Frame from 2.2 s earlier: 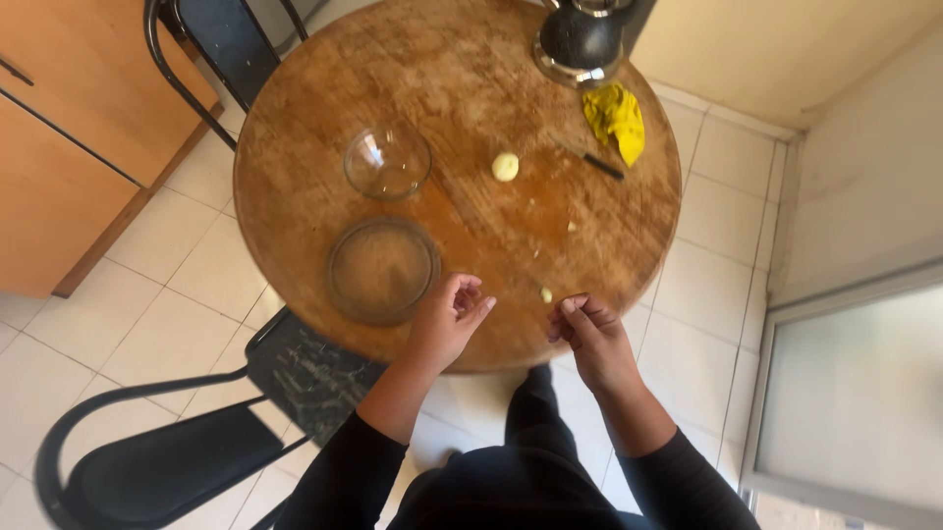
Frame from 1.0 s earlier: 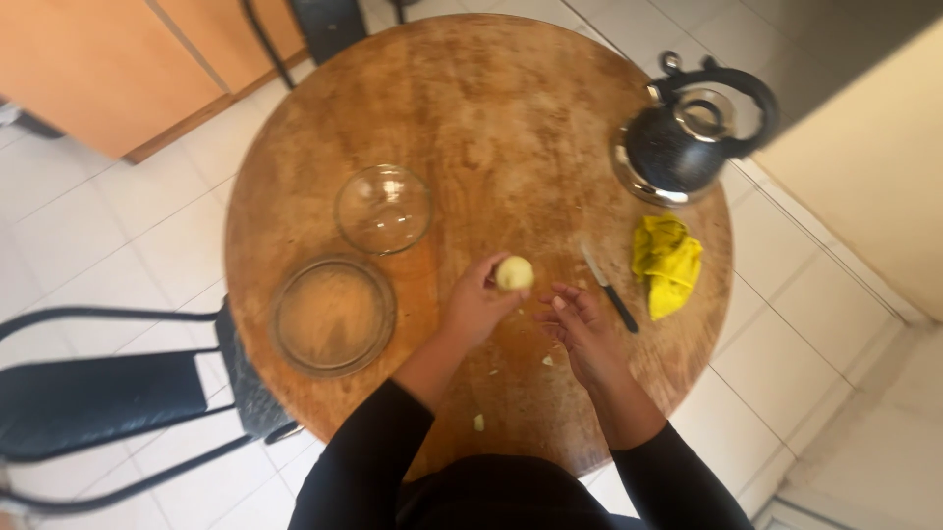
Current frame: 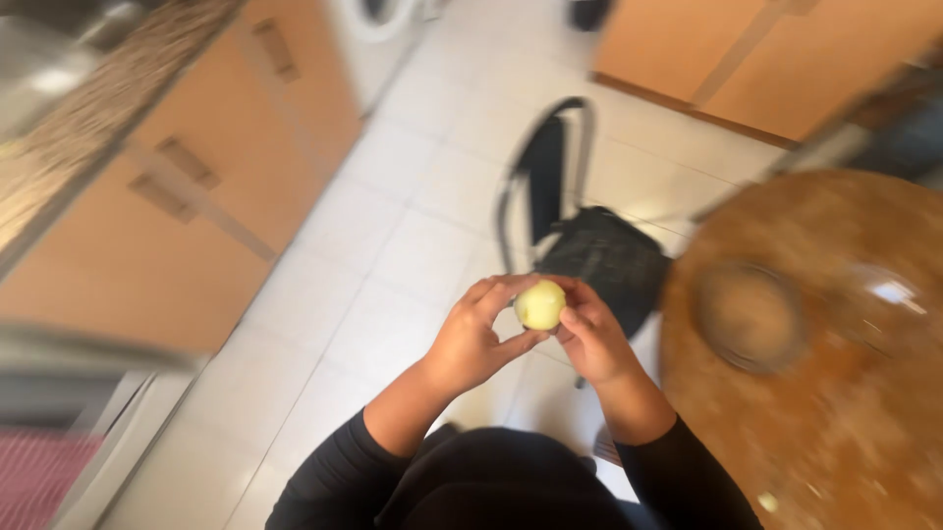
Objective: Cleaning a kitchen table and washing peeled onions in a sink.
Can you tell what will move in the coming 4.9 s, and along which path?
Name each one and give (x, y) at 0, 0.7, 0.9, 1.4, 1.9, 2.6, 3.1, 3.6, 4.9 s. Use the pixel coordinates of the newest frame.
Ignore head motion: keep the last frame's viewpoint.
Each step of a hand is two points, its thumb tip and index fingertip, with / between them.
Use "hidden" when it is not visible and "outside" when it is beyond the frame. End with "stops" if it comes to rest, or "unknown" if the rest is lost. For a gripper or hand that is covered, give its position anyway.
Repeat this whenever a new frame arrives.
peeled onion: (539, 305) (172, 233) (70, 162) outside outside outside (38, 145) (38, 145) hidden
left hand: (546, 337)/(536, 276) (208, 254)/(159, 216) (115, 187)/(52, 148) outside outside (58, 156)/(61, 147) outside (129, 40)/(132, 32) (651, 452)/(667, 438)
right hand: (567, 308)/(544, 281) (235, 230)/(231, 224) (143, 168)/(136, 164) (32, 91)/(24, 94) outside outside (30, 13)/(33, 26) (188, 61)/(184, 71) outside/(670, 528)

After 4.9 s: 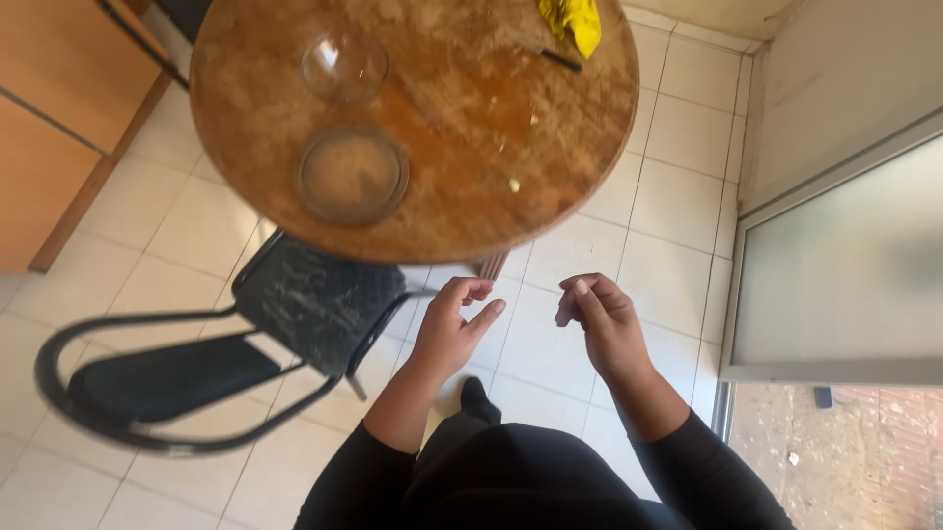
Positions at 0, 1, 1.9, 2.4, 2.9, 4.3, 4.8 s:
black-handled knife: (551, 56) (551, 56) (482, 97) (451, 96) (445, 143) (447, 99) (447, 99)
yellow cloth: (572, 22) (572, 22) (479, 27) (499, 71) (435, 153) (499, 144) (532, 189)
left hand: (503, 304)/(489, 285) (562, 64)/(554, 73) (493, 102)/(491, 117) (478, 118)/(475, 133) (475, 171)/(473, 182) (511, 234)/(535, 230) (509, 229)/(531, 213)
right hand: (580, 284)/(563, 291) (597, 17)/outside (480, 35)/(472, 7) (506, 67)/(486, 61) (448, 142)/(426, 140) (512, 147)/(500, 136) (541, 201)/(532, 182)

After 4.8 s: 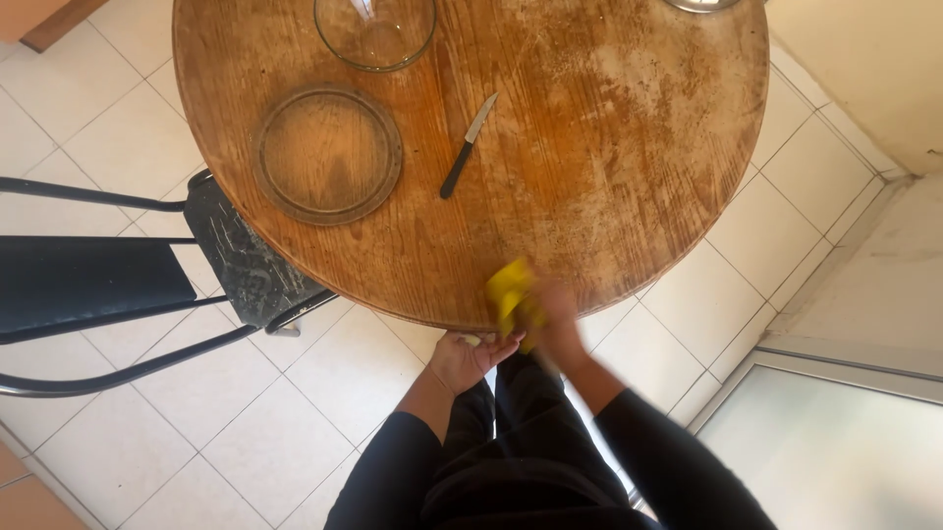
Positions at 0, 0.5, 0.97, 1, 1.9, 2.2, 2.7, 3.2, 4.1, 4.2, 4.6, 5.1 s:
black-handled knife: (467, 146) (467, 146) (467, 146) (467, 146) (467, 146) (467, 146) (404, 194) outside outside outside outside outside
yellow cloth: (513, 294) (463, 332) (509, 259) (492, 271) (502, 252) (508, 248) (508, 248) (508, 248) hidden hidden hidden hidden
left hand: (470, 315)/(503, 312) (458, 317)/(481, 310) (455, 331)/(485, 334) (455, 331)/(484, 334) (417, 279)/(435, 284) (396, 263)/(416, 266) (323, 313)/(342, 310) outside outside outside outside outside
right hand: (516, 311)/(517, 287) (476, 344)/(469, 325) (515, 289)/(517, 273) (497, 303)/(497, 290) (503, 264)/(503, 231) (478, 191)/(462, 170) (423, 195)/(415, 182) (68, 499)/(50, 500) outside outside outside outside

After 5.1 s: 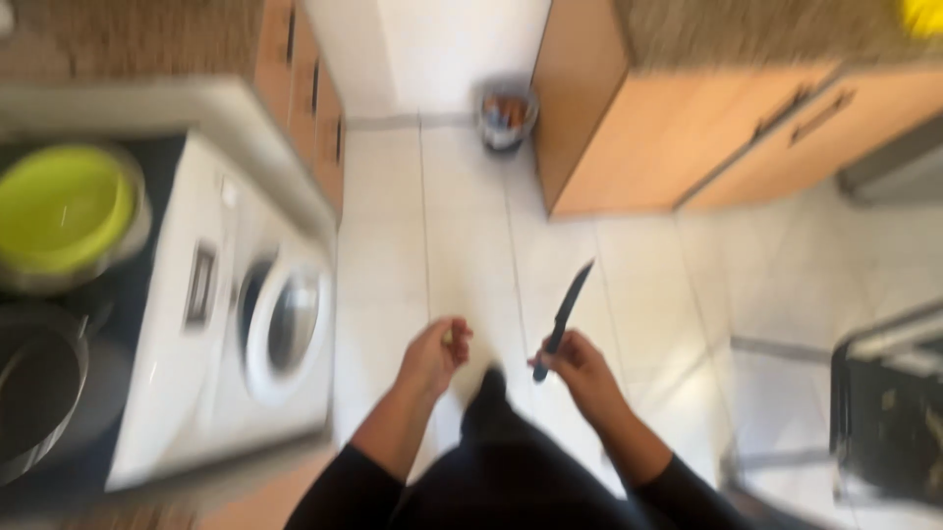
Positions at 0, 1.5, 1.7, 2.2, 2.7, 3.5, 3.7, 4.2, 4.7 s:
black-handled knife: (561, 321) (554, 13) (550, 27) outside outside (400, 83) (410, 192) (431, 485) outside
left hand: (445, 318)/(460, 323) (505, 29)/(513, 49) (505, 13)/(514, 43) outside/(522, 12) outside (415, 88)/(404, 91) (420, 192)/(411, 193) (432, 465)/(418, 466) outside
right hand: (546, 358)/(545, 347) (541, 40)/(544, 33) (538, 51)/(539, 44) (525, 13)/(521, 7) outside (421, 109)/(411, 120) (433, 208)/(420, 221) (409, 413)/(406, 417) outside

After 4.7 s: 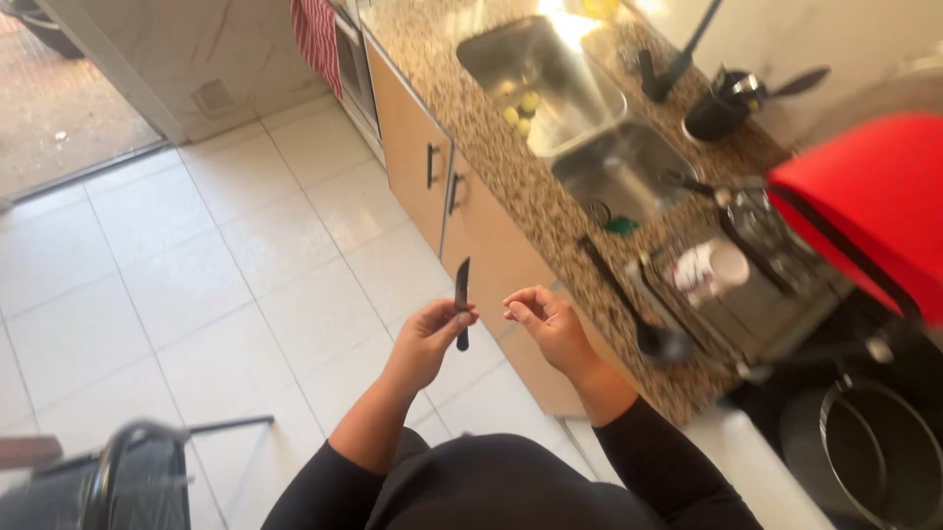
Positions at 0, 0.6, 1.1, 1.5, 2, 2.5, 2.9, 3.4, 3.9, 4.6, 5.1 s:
black-handled knife: (463, 302) (484, 88) (556, 72) (571, 86) (570, 90) (558, 110) (566, 103) (565, 105) (561, 108) (574, 105) (572, 117)
black gooseneck faucet: (681, 59) (681, 59) (681, 59) (685, 35) outside stops
left hand: (464, 317)/(471, 309) (484, 96)/(492, 94) (552, 81)/(555, 84) (562, 94)/(564, 98) (568, 92)/(571, 97) (557, 109)/(565, 116) (559, 114)/(564, 123) (566, 120)/(568, 128) (561, 124)/(554, 135) (577, 112)/(573, 121) (569, 117)/(562, 128)
right hand: (515, 308)/(511, 305) (521, 129)/(518, 131) (594, 88)/(608, 86) (626, 62)/(651, 48) (623, 48)/(642, 31) (566, 92)/(564, 95) (568, 89)/(566, 92) (572, 86)/(571, 90) (573, 82)/(567, 88) (592, 95)/(587, 97) (576, 81)/(576, 91)

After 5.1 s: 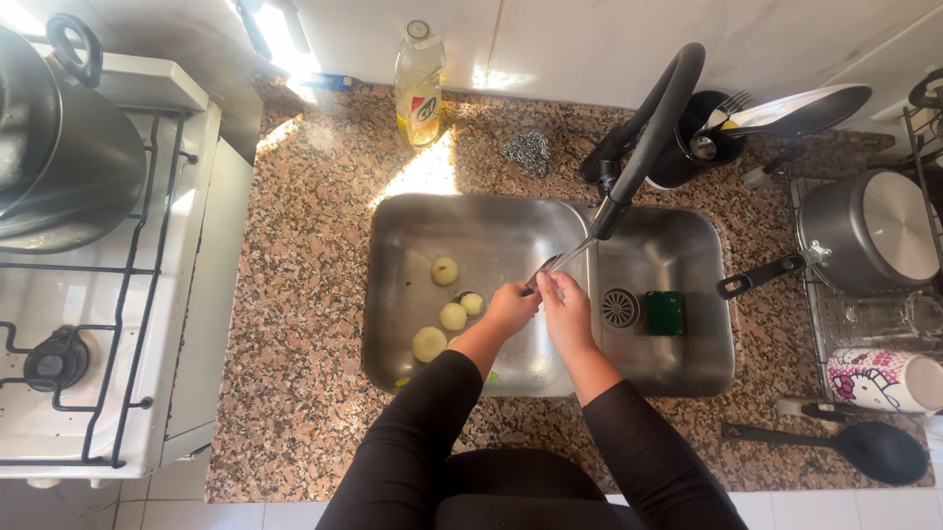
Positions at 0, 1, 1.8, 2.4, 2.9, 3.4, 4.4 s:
peeled onion: (458, 346) (464, 351) (533, 277) (543, 272) (547, 268) (546, 266) (407, 279)
black-handled knife: (536, 277) (388, 254) (336, 274) stops
left hand: (544, 290)/(537, 295) (377, 289)/(374, 274) (542, 281)/(534, 260) (562, 270)/(562, 262) (567, 270)/(556, 256) (565, 266)/(545, 249) (428, 294)/(412, 257)
right hand: (540, 276)/(541, 275) (467, 366)/(461, 334) (555, 264)/(536, 264) (562, 260)/(527, 266) (555, 258)/(537, 261) (560, 257)/(535, 260) (442, 348)/(422, 319)

